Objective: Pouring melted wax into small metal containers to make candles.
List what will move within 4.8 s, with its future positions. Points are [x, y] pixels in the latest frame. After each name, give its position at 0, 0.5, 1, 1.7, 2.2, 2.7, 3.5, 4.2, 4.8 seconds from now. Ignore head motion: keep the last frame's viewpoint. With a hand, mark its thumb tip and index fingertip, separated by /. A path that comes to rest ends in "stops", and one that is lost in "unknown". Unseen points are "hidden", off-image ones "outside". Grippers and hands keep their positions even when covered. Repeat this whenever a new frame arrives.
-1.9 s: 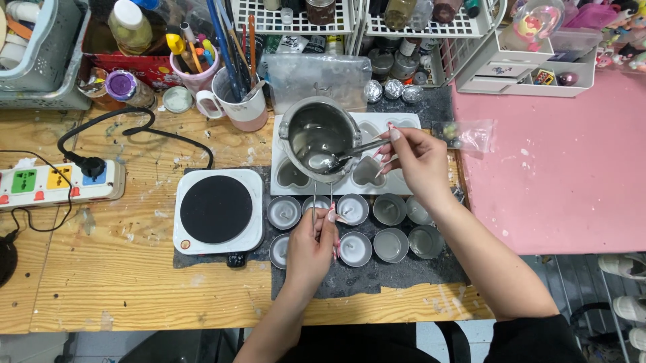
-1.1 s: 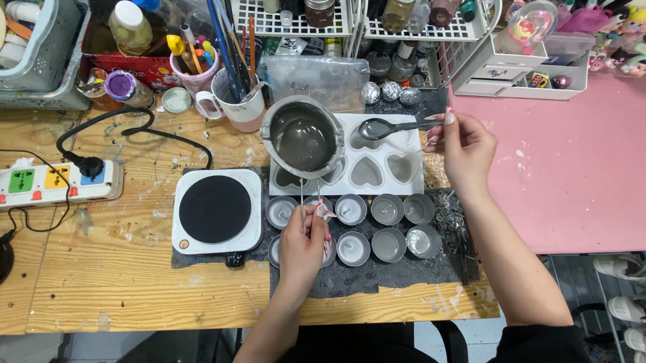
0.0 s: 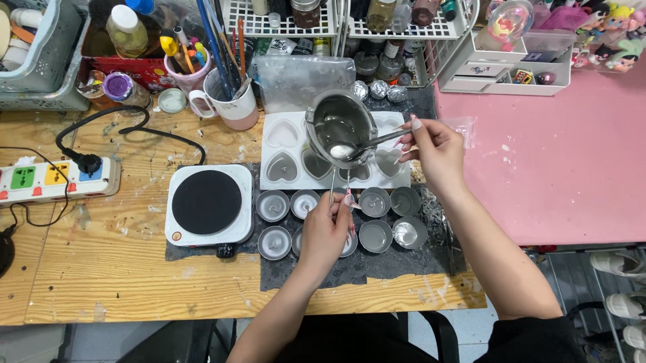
steel melting pot with wire handle: [341, 129] [341, 121] [336, 120] [344, 121] [338, 120] [309, 119] [274, 136] [264, 145] [249, 152]
metal spoon: [369, 143] [408, 117] [426, 117] [375, 133] [394, 121] [422, 117] [309, 137] [320, 122] [338, 113]
left hand: [349, 199]/[349, 207] [351, 190]/[350, 197] [347, 187]/[346, 194] [352, 190]/[352, 198] [346, 187]/[346, 194] [326, 185]/[328, 193] [295, 207]/[300, 214] [288, 213]/[291, 220] [275, 221]/[279, 227]
right hand: [416, 122]/[403, 128] [465, 100]/[451, 106] [462, 111]/[456, 110] [414, 116]/[404, 121] [451, 101]/[437, 108] [464, 105]/[454, 110] [341, 119]/[334, 122] [367, 90]/[356, 100] [367, 98]/[361, 99]

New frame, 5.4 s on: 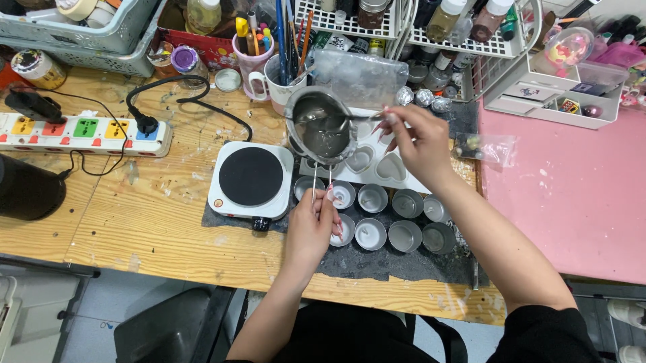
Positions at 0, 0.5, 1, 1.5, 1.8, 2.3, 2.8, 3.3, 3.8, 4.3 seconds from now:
steel melting pot with wire handle: [321, 125] [327, 119] [310, 119] [289, 126] [276, 148] [259, 159] [262, 167] [286, 165] [291, 162] [268, 164]
metal spoon: [353, 118] [360, 128] [398, 106] [395, 107] [395, 107] [391, 111] [310, 143] [318, 170] [337, 151] [358, 109]
left hand: [332, 196]/[333, 202] [337, 190]/[338, 196] [324, 188]/[326, 195] [300, 204]/[306, 209] [273, 225]/[280, 232] [256, 235]/[265, 241] [276, 252]/[283, 247] [302, 254]/[303, 250] [309, 248]/[312, 246] [291, 250]/[293, 247]
right hand: [390, 117]/[383, 112] [410, 103]/[397, 109] [452, 85]/[438, 93] [430, 102]/[424, 99] [442, 95]/[432, 97] [448, 97]/[434, 102] [363, 130]/[352, 128] [359, 154]/[350, 153] [388, 125]/[376, 130] [404, 85]/[393, 94]

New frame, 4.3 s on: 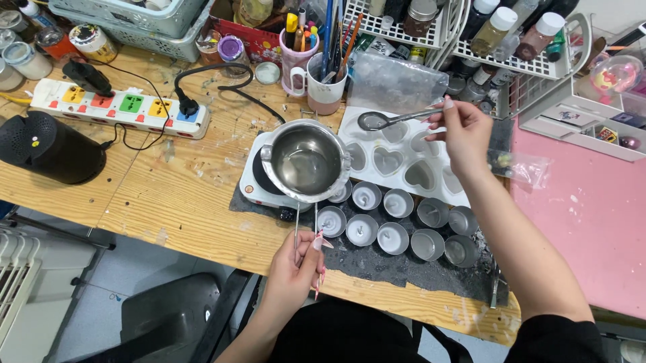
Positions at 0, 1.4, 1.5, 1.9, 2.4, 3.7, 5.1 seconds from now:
steel melting pot with wire handle: [306, 160] [314, 160] [316, 160] [306, 159] [298, 158] [371, 165] [348, 162]
metal spoon: [398, 118] [341, 170] [339, 172] [362, 156] [396, 120] [393, 181] [454, 127]
left hand: [319, 246]/[320, 244] [320, 250]/[320, 245] [320, 249]/[320, 245] [315, 246]/[317, 242] [310, 242]/[311, 240] [359, 254]/[357, 252] [341, 243]/[345, 243]
right hand: [448, 100]/[435, 107] [387, 162]/[380, 161] [388, 158]/[378, 161] [417, 138]/[405, 142] [430, 115]/[424, 113] [448, 182]/[438, 179] [511, 127]/[497, 130]

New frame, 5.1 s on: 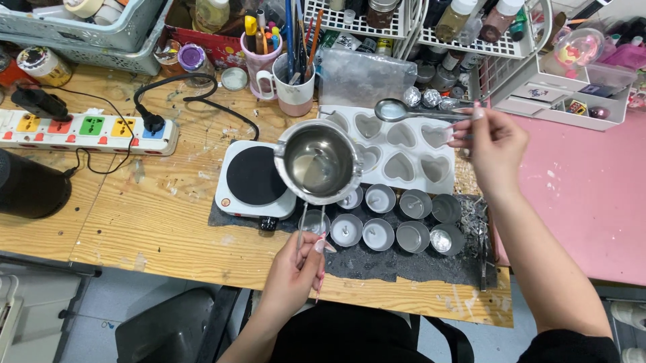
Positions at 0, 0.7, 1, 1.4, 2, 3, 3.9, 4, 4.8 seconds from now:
steel melting pot with wire handle: [318, 161] [381, 156] [387, 155] [386, 153] [364, 141] [385, 149] [432, 145] [435, 144] [452, 146]
metal spoon: [422, 114] [415, 165] [406, 176] [416, 170] [474, 136] [411, 170] [466, 159] [469, 160] [480, 166]
left hand: [320, 246]/[325, 244] [367, 246]/[366, 244] [372, 242]/[369, 239] [375, 240]/[373, 238] [365, 223]/[365, 222] [374, 233]/[373, 233] [404, 216]/[398, 213] stops
right hand: [477, 109]/[464, 114] [462, 186]/[461, 178] [464, 181]/[454, 179] [479, 163]/[468, 167] [525, 138]/[515, 141] [457, 188]/[456, 186] [504, 181]/[505, 177] [505, 181]/[508, 179] [506, 185]/[511, 183]

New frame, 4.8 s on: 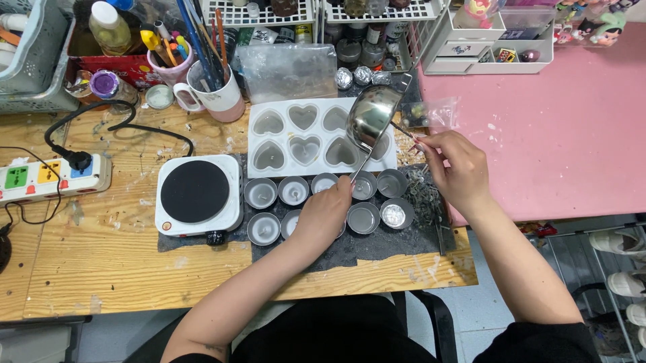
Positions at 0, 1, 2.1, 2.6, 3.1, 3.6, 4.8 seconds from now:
steel melting pot with wire handle: [373, 117] [317, 131] [171, 177] [178, 180] stops
metal spoon: [402, 130] [365, 143] [210, 174] stops
left hand: [345, 199]/[340, 194] [309, 212]/[313, 214] [159, 261]/[199, 252] [199, 285]/[231, 285] [376, 241]/[377, 230] [404, 185]/[407, 178] [398, 189]/[398, 188]
right hand: [423, 144]/[426, 141] [420, 161]/[411, 159] [234, 199]/[226, 166] [279, 281]/[276, 262] [426, 218]/[440, 208] [438, 169]/[436, 157] [418, 204]/[416, 194]

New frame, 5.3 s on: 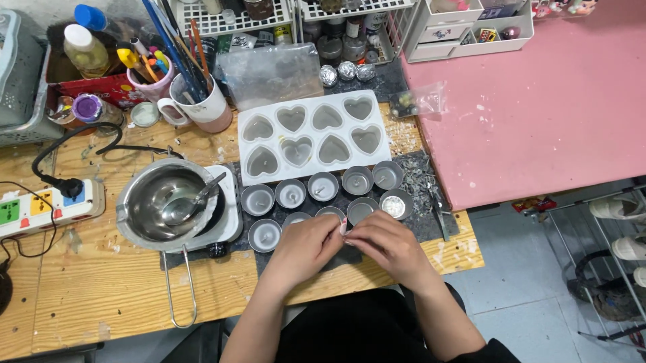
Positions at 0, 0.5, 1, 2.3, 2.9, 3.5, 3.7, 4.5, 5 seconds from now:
long metal tweezers: [440, 214] [440, 214] [440, 214] [450, 199] [406, 226] [388, 239] [388, 240] [389, 243] [435, 241]
small candle wick with metal base: [344, 233] [337, 209] [334, 211] [333, 205] [329, 211] [336, 225] [336, 226] [334, 227] [375, 223]
left hand: [343, 232]/[335, 234] [335, 214]/[328, 216] [328, 208]/[324, 205] [322, 209]/[324, 195] [312, 210]/[329, 211] [321, 222]/[337, 229] [322, 221]/[337, 231] [323, 221]/[339, 228] [332, 239]/[351, 235]
right hand: [349, 246]/[351, 235] [341, 220]/[337, 215] [343, 208]/[336, 211] [443, 207]/[449, 200] [414, 233]/[396, 216] [370, 236]/[385, 228] [369, 237]/[386, 229] [376, 236]/[397, 228] [419, 233]/[451, 231]

